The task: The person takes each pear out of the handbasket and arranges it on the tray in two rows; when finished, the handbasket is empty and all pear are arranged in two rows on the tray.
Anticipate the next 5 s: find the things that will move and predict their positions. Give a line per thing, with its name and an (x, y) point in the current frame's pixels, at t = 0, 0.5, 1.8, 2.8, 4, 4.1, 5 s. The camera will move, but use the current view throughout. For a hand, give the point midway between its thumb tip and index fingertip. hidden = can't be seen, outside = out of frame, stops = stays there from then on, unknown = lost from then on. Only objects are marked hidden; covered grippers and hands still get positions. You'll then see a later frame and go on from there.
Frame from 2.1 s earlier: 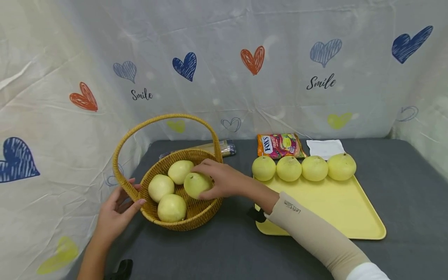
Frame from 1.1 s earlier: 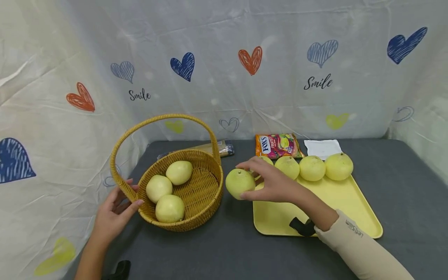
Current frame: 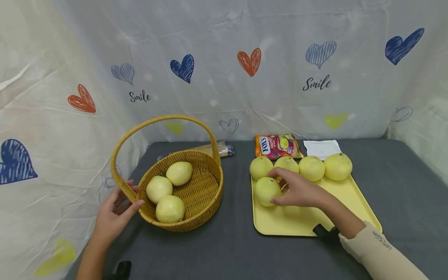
yellow-green pear: (170, 209) (170, 209) (165, 208) (171, 200) (189, 186) (192, 186) (224, 182)
right hand: (268, 190) (264, 190) (163, 213) (165, 198) (186, 181) (189, 182) (222, 178)

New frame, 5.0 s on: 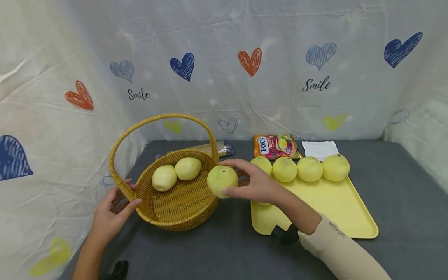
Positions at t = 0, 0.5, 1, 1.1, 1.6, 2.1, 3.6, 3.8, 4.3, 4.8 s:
yellow-green pear: (223, 181) (248, 173) (276, 172) (281, 173) (289, 182) (288, 190) stops
yellow-green pear: (188, 169) (188, 169) (188, 169) (188, 169) (188, 169) (188, 169) (186, 169) (185, 169) (189, 178) (185, 180)
right hand: (221, 178) (247, 169) (275, 168) (279, 169) (287, 177) (286, 189) (188, 173) (186, 173) (184, 178) (183, 175)

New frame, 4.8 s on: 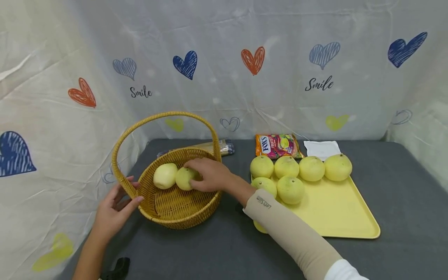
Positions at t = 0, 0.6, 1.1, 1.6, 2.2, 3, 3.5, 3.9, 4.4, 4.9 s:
yellow-green pear: (187, 178) (192, 175) (192, 171) (195, 175) (209, 175) (259, 172) (296, 168) (318, 171) (322, 179) (319, 188)
right hand: (185, 174) (188, 175) (187, 168) (189, 171) (204, 172) (256, 169) (292, 165) (314, 167) (317, 176) (314, 185)

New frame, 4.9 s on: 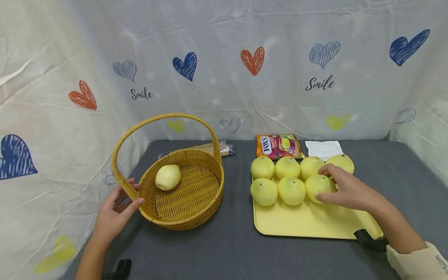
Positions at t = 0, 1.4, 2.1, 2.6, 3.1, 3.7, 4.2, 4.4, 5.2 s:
yellow-green pear: (168, 177) (168, 177) (167, 177) (179, 175) (193, 179) (192, 176) (188, 172) (185, 173) (187, 176)
right hand: (315, 186) (277, 175) (166, 183) (171, 173) (183, 180) (184, 178) (183, 172) (180, 174) (180, 175)

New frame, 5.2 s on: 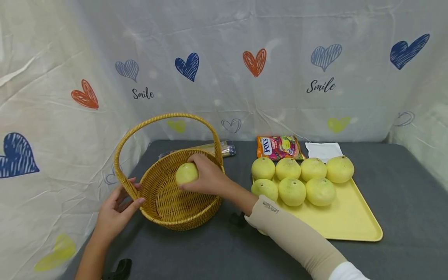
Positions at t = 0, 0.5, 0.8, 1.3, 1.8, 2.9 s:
yellow-green pear: (188, 176) (196, 172) (209, 170) (241, 171) (289, 169) (354, 174)
right hand: (181, 175) (189, 171) (201, 167) (236, 168) (282, 165) (346, 169)

